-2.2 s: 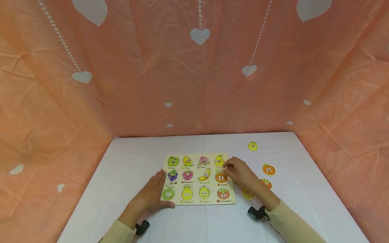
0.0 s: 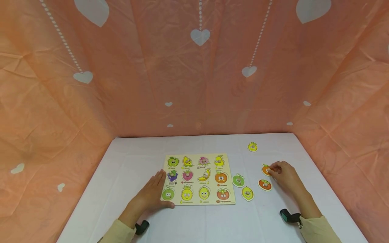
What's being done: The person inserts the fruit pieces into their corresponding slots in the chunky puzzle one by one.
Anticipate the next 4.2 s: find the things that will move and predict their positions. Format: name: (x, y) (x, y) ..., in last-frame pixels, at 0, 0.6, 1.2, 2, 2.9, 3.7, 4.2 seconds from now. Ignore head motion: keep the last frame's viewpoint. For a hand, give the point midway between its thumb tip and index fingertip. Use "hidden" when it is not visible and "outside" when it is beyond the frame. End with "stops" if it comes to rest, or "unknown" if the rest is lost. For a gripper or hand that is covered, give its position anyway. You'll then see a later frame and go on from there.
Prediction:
orange fruit puzzle piece: (267, 170) (268, 170) (266, 169) (254, 168) (241, 169) (228, 174) (222, 176)
right hand: (267, 172) (267, 172) (265, 171) (253, 169) (240, 170) (226, 174) (221, 176)

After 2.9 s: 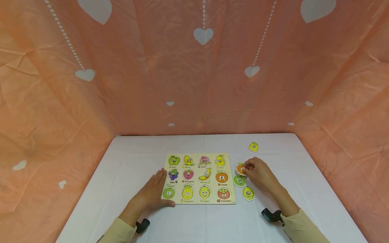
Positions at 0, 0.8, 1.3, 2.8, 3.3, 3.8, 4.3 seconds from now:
orange fruit puzzle piece: (242, 169) (229, 174) (223, 176) stops
right hand: (240, 170) (227, 174) (221, 176) (219, 178) (225, 176) (235, 176) (237, 180)

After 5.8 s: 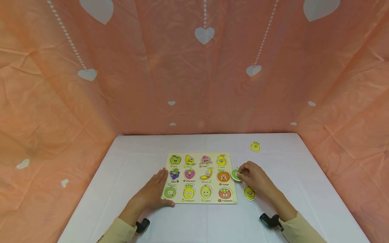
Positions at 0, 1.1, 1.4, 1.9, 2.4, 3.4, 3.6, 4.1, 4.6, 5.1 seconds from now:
green watermelon puzzle piece: (236, 175) (215, 174) (209, 175) (198, 178) (187, 182) (172, 190) stops
right hand: (236, 175) (215, 174) (208, 176) (197, 178) (186, 182) (171, 189) (169, 189) stops

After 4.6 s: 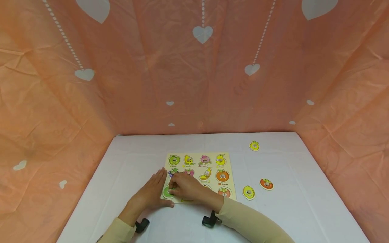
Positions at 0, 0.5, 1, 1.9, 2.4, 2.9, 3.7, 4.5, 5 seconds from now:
right hand: (167, 191) (167, 191) (169, 190) (187, 178) (202, 169) (220, 161) (241, 149) (253, 144) (253, 145)

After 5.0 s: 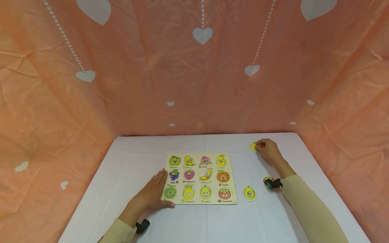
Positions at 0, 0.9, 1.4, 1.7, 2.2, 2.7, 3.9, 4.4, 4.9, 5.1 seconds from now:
yellow pineapple puzzle piece: (254, 146) (252, 150) (248, 150) (244, 150) (237, 153) (230, 157) (209, 174) (202, 181) (196, 187) (193, 189)
right hand: (254, 146) (252, 149) (247, 149) (244, 149) (237, 152) (228, 157) (207, 174) (200, 181) (194, 187) (191, 189)

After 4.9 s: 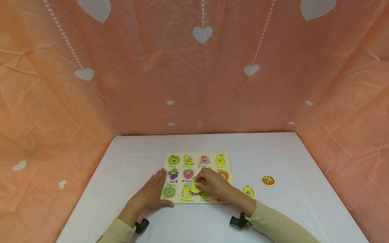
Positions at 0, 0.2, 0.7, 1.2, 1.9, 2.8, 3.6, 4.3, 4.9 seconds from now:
yellow pineapple puzzle piece: (195, 186) (192, 189) (188, 192) stops
right hand: (193, 186) (190, 188) (186, 190) (185, 191) (184, 192) (197, 187) (220, 180) (234, 184) (242, 190)

